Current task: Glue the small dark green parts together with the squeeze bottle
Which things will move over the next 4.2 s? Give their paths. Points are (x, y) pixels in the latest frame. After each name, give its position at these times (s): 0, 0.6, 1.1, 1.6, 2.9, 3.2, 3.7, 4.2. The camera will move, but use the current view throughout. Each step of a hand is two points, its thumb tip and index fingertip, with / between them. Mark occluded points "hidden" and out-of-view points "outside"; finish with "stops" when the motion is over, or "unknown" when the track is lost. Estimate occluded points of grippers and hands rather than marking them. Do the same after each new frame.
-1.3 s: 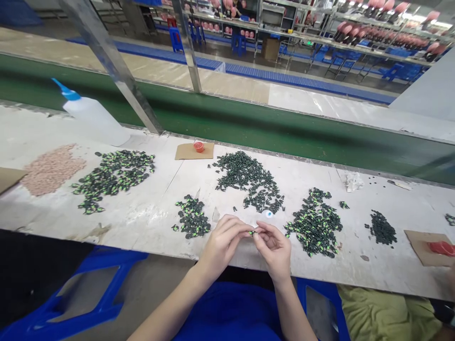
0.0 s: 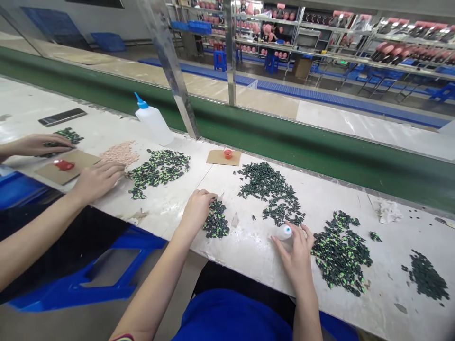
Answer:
small squeeze glue bottle with blue tip: (283, 233) (294, 241) (292, 243) (283, 241) (282, 242) (288, 243) (286, 240) (286, 239)
small dark part with lime green marking: hidden (244, 220) (256, 235) (257, 235) (257, 236) (257, 235) (255, 235) (263, 248)
tiny dark green piece: (254, 218) (254, 218) (254, 218) (254, 218) (254, 218) (254, 218) (254, 220) (266, 248)
left hand: (210, 199)/(217, 199) (239, 220)/(247, 219) (252, 236)/(257, 231) (253, 236)/(256, 232) (253, 236)/(256, 233) (253, 237)/(256, 233) (250, 218)/(255, 220) (259, 247)/(263, 250)
right hand: (274, 237)/(283, 224) (285, 245)/(288, 231) (285, 243)/(291, 243) (283, 237)/(281, 244) (281, 236)/(281, 245) (287, 237)/(287, 244) (276, 242)/(296, 239) (264, 252)/(262, 249)

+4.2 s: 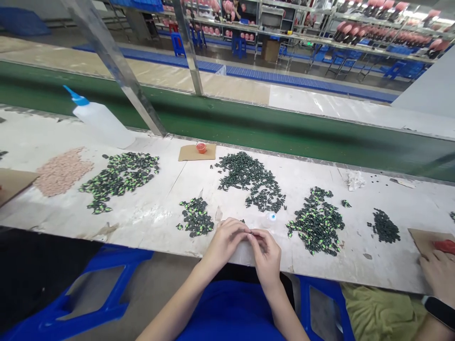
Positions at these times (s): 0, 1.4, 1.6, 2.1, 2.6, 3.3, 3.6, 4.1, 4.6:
small squeeze glue bottle with blue tip: (270, 220) (270, 220) (270, 220) (270, 220) (270, 220) (268, 221) (273, 225) (265, 226) (260, 225)
small dark part with lime green marking: (250, 232) (254, 231) (255, 233) (257, 240) (288, 228) hidden hidden hidden hidden
tiny dark green piece: (252, 232) (255, 231) (257, 233) (259, 240) hidden hidden hidden hidden hidden
left hand: (245, 232)/(250, 234) (252, 234)/(252, 233) (252, 235)/(255, 232) (252, 235)/(259, 240) (253, 234)/(260, 220) (217, 218)/(229, 220) (238, 225)/(243, 228) (234, 227)/(238, 215) (235, 226)/(236, 218)
right hand: (250, 236)/(248, 234) (254, 236)/(257, 226) (257, 237)/(260, 223) (257, 240)/(263, 228) (289, 233)/(288, 229) (263, 225)/(268, 218) (267, 229)/(273, 223) (264, 223)/(262, 230) (258, 223)/(256, 228)

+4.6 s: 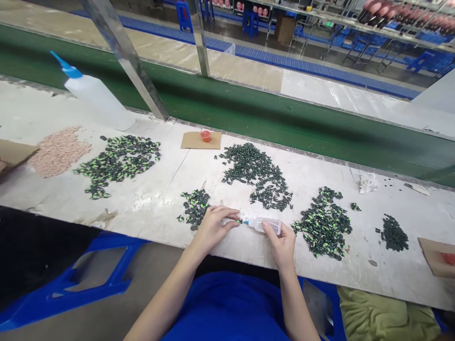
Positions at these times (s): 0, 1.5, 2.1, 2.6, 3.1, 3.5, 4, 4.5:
small squeeze glue bottle with blue tip: (265, 225) (267, 226) (279, 219) stops
small dark part with lime green marking: (240, 222) (240, 221) (241, 218) (241, 219) (241, 220) (246, 226) (253, 228) (254, 232)
tiny dark green piece: hidden hidden hidden (245, 224) (253, 226) (249, 225) (254, 228) (255, 231)
left hand: (238, 222)/(240, 214) (237, 223)/(240, 217) (223, 180)/(227, 179) (246, 215)/(251, 216) (238, 221)/(244, 218) (241, 225)/(246, 226) (249, 230)/(253, 227) (252, 234)/(254, 233)
right hand: (264, 222)/(261, 227) (267, 221)/(265, 229) (270, 222)/(288, 213) (246, 233)/(252, 222) (255, 229)/(253, 224) (251, 228)/(247, 226) (255, 232)/(253, 231) (257, 236)/(254, 236)

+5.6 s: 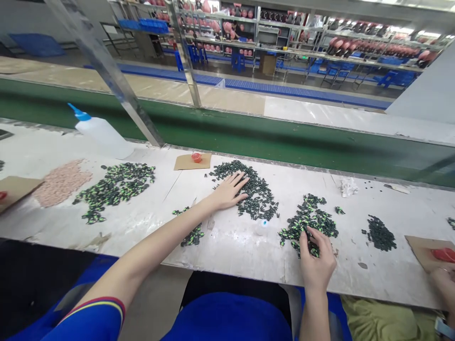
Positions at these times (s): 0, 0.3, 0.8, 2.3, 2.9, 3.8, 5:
small squeeze glue bottle with blue tip: (262, 226) (262, 226) (265, 228) (274, 232) (268, 241) (255, 244) (266, 243)
pile of small dark green parts: (250, 188) (250, 190) (248, 191) (244, 195) stops
left hand: (247, 195)/(248, 179) (252, 213)/(254, 195) (256, 240)/(258, 215) (216, 226)/(220, 230) (228, 246)/(231, 242) stops
right hand: (304, 233)/(304, 228) (280, 239)/(282, 226) (259, 235)/(267, 220) (268, 234)/(272, 223) (268, 240)/(265, 238) (252, 240)/(251, 245) (317, 214)/(307, 211)

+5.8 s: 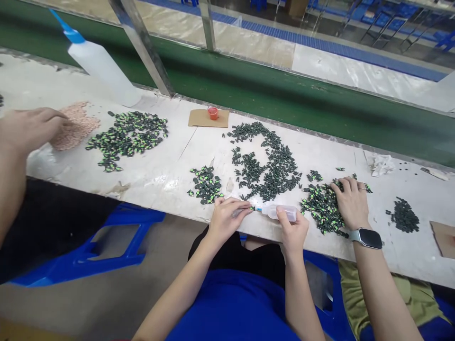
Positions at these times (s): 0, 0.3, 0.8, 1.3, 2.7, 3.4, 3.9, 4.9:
small squeeze glue bottle with blue tip: (279, 212) (279, 211) (279, 212) (280, 212) (293, 208) (290, 204) stops
small dark part with lime green marking: (253, 208) (253, 208) (253, 208) (253, 208) (252, 208) (252, 209) (258, 213) (259, 216)
left hand: (251, 208)/(251, 208) (251, 208)/(251, 208) (250, 208)/(251, 208) (250, 208)/(250, 208) (239, 197)/(242, 200) (247, 209)/(251, 206) (253, 214)/(259, 213) (253, 219)/(258, 217)
right hand: (312, 196)/(302, 199) (276, 209)/(275, 214) (355, 160)/(347, 164) (282, 205)/(281, 213) (284, 215)/(307, 209) (266, 216)/(263, 211) (262, 217)/(260, 215) (261, 222)/(259, 217)

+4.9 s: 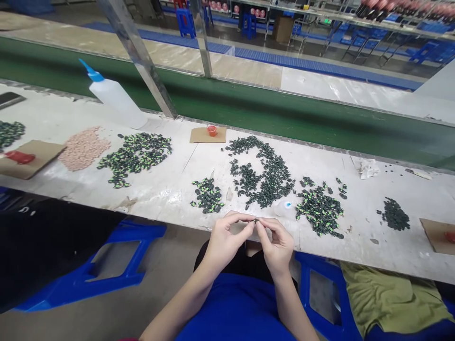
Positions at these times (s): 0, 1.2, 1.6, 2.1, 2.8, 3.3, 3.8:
small squeeze glue bottle with blue tip: (284, 207) (284, 207) (284, 207) (284, 214) (278, 218) (272, 221) (270, 221)
small dark part with lime green marking: (256, 221) (268, 241) hidden hidden hidden hidden hidden
left hand: (251, 223)/(256, 221) (260, 238)/(268, 235) (221, 203)/(227, 204) (225, 198)/(229, 204) (243, 222)/(244, 215) stops
right hand: (258, 226)/(256, 221) (273, 240)/(271, 235) (306, 213)/(312, 207) (275, 216)/(285, 212) (275, 217)/(275, 211) (269, 218)/(269, 220) (267, 218)/(267, 220)

